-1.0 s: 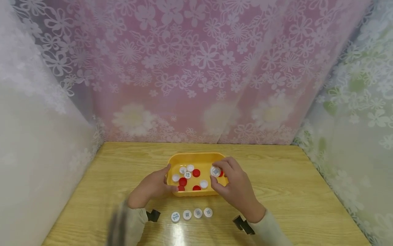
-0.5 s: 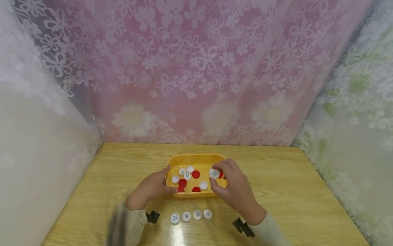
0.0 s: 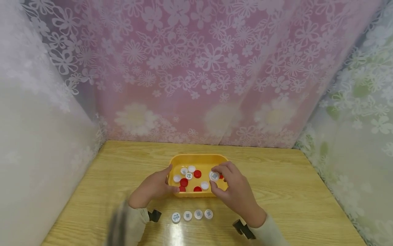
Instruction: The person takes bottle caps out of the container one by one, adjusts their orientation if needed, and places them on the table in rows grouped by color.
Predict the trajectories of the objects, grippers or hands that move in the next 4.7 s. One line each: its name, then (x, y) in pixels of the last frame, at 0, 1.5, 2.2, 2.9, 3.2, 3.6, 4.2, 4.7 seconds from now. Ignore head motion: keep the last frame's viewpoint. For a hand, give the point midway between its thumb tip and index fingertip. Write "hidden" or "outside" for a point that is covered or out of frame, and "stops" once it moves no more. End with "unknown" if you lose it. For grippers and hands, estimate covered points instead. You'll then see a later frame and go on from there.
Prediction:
white bottle cap with grey code print: (214, 176) (220, 211) stops
right hand: (216, 177) (222, 211) (220, 213) (221, 212) (221, 212) (220, 185) (211, 182) (211, 181)

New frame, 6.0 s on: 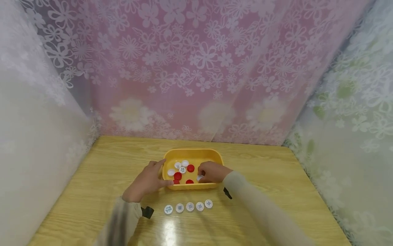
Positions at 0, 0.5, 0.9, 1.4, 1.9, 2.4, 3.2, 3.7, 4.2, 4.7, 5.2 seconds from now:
white bottle cap with green logo: (200, 178) (200, 178) (199, 178) (199, 178) (199, 178) (195, 167) (168, 227) (169, 224) (168, 222) stops
right hand: (203, 180) (203, 180) (203, 180) (204, 180) (204, 180) (195, 170) (174, 229) (175, 228) (177, 226) (176, 218) (195, 164)

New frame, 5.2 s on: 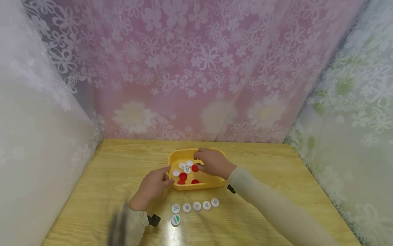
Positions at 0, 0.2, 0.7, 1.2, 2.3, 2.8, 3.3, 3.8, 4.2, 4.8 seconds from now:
white bottle cap with teal lettering: (187, 169) (187, 169) (187, 170) hidden hidden hidden hidden (185, 187) (189, 221) (186, 219)
right hand: (200, 164) (195, 163) (192, 169) stops

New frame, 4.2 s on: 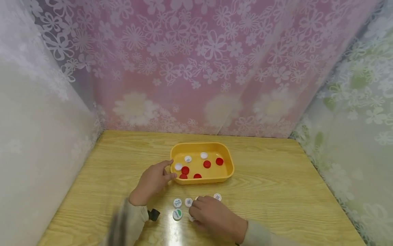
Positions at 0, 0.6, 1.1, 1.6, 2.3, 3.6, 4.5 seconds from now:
right hand: (198, 219) (193, 217) (195, 216) (210, 172) (208, 157) (194, 167) (193, 168)

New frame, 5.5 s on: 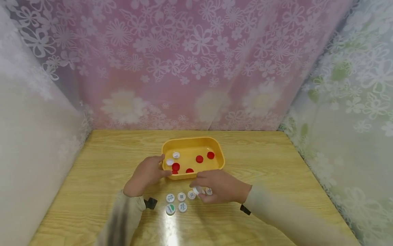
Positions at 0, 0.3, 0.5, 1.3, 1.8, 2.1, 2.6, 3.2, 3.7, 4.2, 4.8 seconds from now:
plain white bottle cap: (198, 191) (198, 207) (197, 208) (192, 207) stops
right hand: (198, 189) (202, 207) (202, 209) (200, 211) (200, 210) (201, 210) (201, 180) (180, 159) (177, 157) stops

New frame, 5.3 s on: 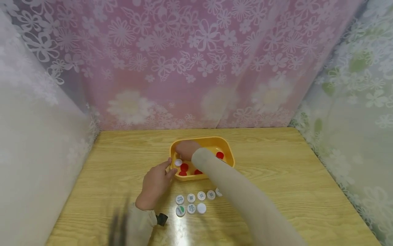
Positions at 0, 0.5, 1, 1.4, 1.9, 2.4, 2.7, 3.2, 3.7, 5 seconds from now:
white bottle cap with small print: hidden (185, 151) (213, 206) stops
left hand: (178, 164) (180, 165) (180, 165) (180, 165) (180, 166) (182, 167) (182, 167) (183, 166) (189, 174) (181, 163)
right hand: (184, 157) (188, 154) (215, 204) (217, 211) (218, 211) (206, 177) (187, 165) (183, 163) (185, 163) (181, 161)

